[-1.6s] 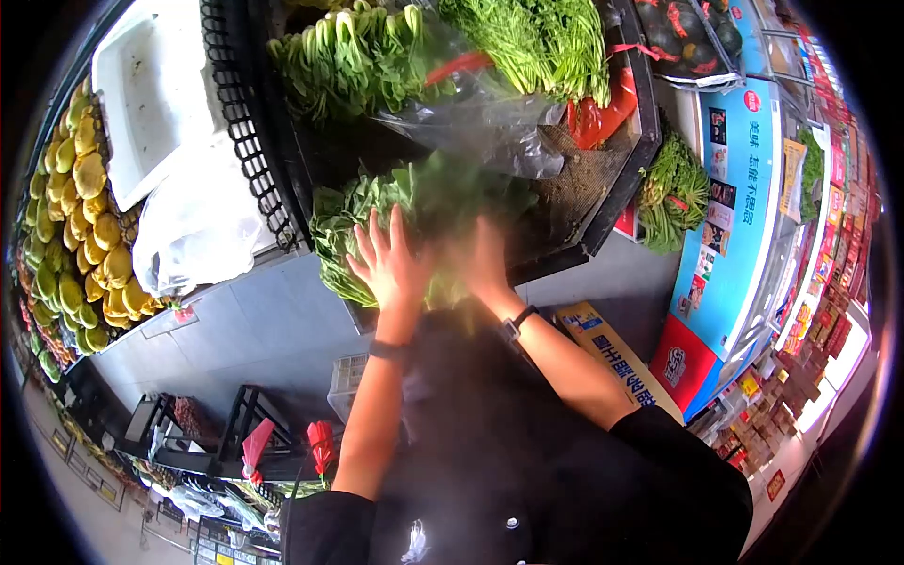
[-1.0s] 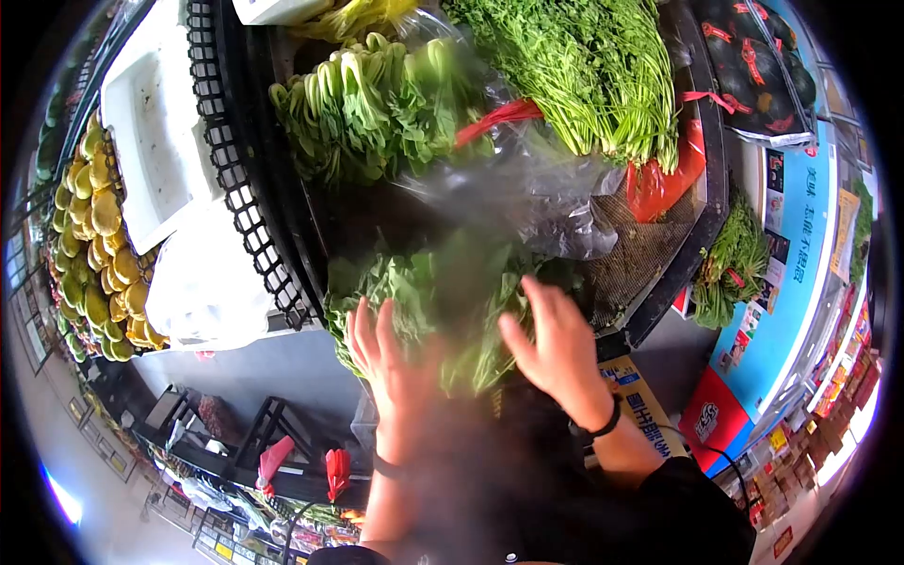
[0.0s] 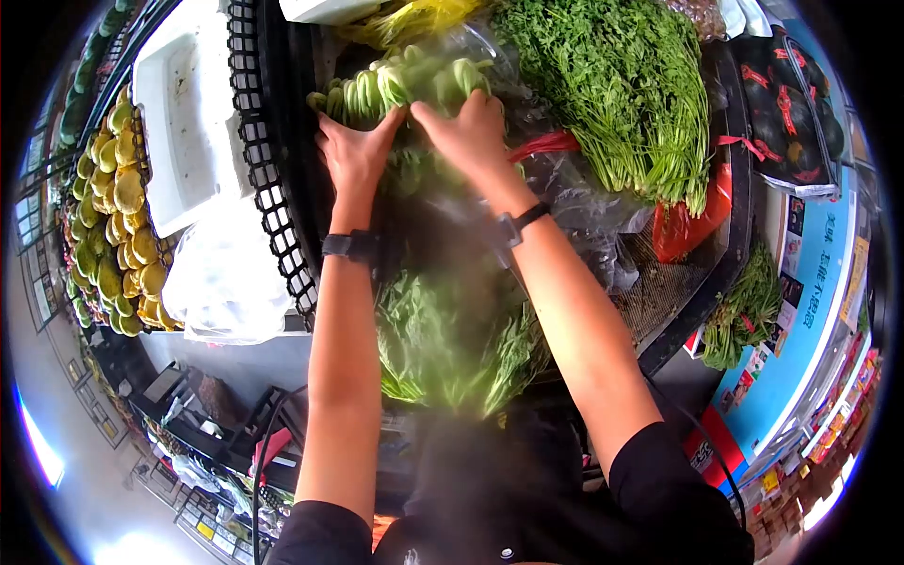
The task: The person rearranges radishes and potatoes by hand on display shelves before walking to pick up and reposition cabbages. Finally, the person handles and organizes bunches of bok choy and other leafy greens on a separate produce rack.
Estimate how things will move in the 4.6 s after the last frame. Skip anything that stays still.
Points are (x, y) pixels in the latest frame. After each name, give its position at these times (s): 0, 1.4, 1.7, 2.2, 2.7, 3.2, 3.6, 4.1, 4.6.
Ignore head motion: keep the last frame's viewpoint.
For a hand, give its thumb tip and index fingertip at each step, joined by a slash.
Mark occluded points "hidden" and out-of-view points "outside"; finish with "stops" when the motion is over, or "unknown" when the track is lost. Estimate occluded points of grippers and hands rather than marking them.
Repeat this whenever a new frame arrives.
small bunch of bok choy: (455, 88) (521, 118) (564, 151) (656, 305) (657, 307) (642, 310) (633, 322) (640, 332) (656, 284)
left hand: (397, 109)/(318, 111) (483, 171)/(460, 144) (527, 184)/(495, 146) (576, 269)/(606, 235) (596, 290)/(603, 266) (612, 301)/(613, 292) (624, 342)/(619, 307) (627, 315)/(650, 309) (628, 314)/(628, 289)
right hand: (415, 108)/(473, 93) (501, 122)/(525, 113) (542, 169)/(572, 141) (625, 313)/(644, 282) (656, 316)/(666, 298) (630, 325)/(644, 300) (614, 353)/(620, 324) (628, 343)/(646, 312) (650, 308)/(672, 296)

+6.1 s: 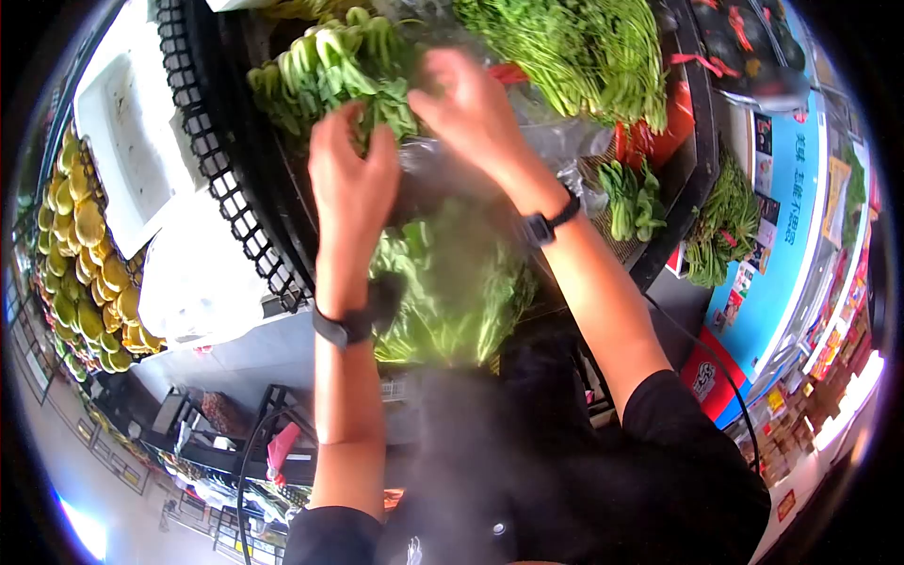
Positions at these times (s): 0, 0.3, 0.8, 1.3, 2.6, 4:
large bunch of bok choy: (333, 73) (332, 70) (326, 61) (304, 82) (309, 90) (545, 185)
left hand: (383, 126)/(353, 108) (315, 84)/(256, 97) (305, 66)/(259, 93) (265, 110)/(279, 90) (286, 126)/(281, 113) (605, 240)/(566, 164)
right hand: (412, 97)/(437, 59) (341, 69)/(383, 45) (321, 78)/(355, 46) (312, 132)/(334, 67) (294, 130)/(320, 85) (599, 248)/(610, 198)

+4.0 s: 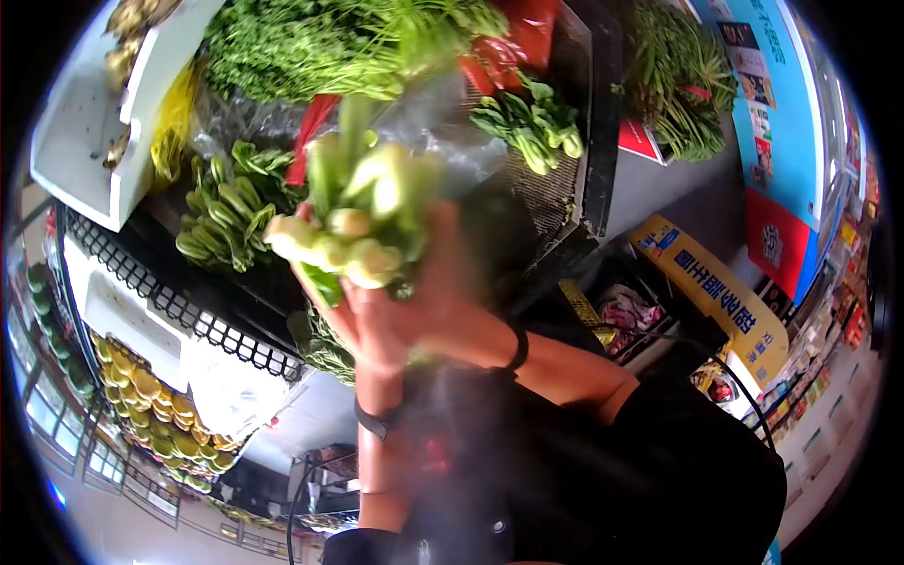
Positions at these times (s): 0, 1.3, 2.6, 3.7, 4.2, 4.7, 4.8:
large bunch of bok choy: (360, 212) (517, 197) (498, 145) (487, 153) stops
left hand: (357, 278)/(310, 218) (508, 205)/(541, 173) (508, 197)/(473, 160) (460, 215)/(419, 187) (211, 255)/(177, 269) (208, 237)/(182, 239) (209, 238)/(186, 238)
right hand: (349, 293)/(387, 202) (542, 227)/(536, 207) (529, 180)/(545, 164) (495, 195)/(507, 179) (235, 234)/(240, 198) (225, 222)/(213, 195) (225, 221)/(214, 196)

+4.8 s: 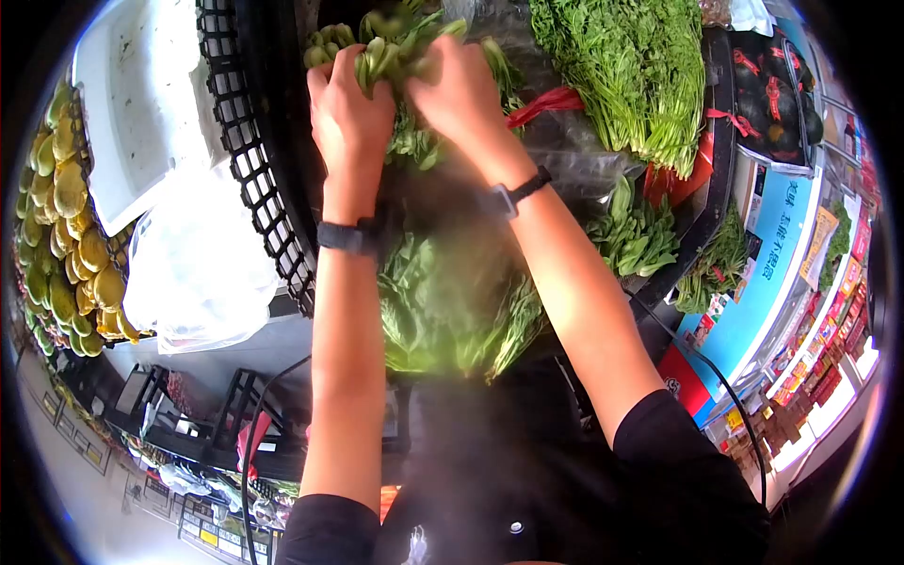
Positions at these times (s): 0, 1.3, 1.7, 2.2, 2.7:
handful of bok choy: (384, 59) (577, 203) (666, 286) (660, 291) (617, 329)
left hand: (382, 78)/(357, 48) (605, 248)/(628, 217) (684, 316)/(703, 295) (674, 312)/(700, 301) (637, 346)/(658, 326)
right hand: (413, 84)/(435, 51) (627, 249)/(642, 199) (698, 317)/(713, 286) (688, 319)/(698, 297) (643, 350)/(654, 321)

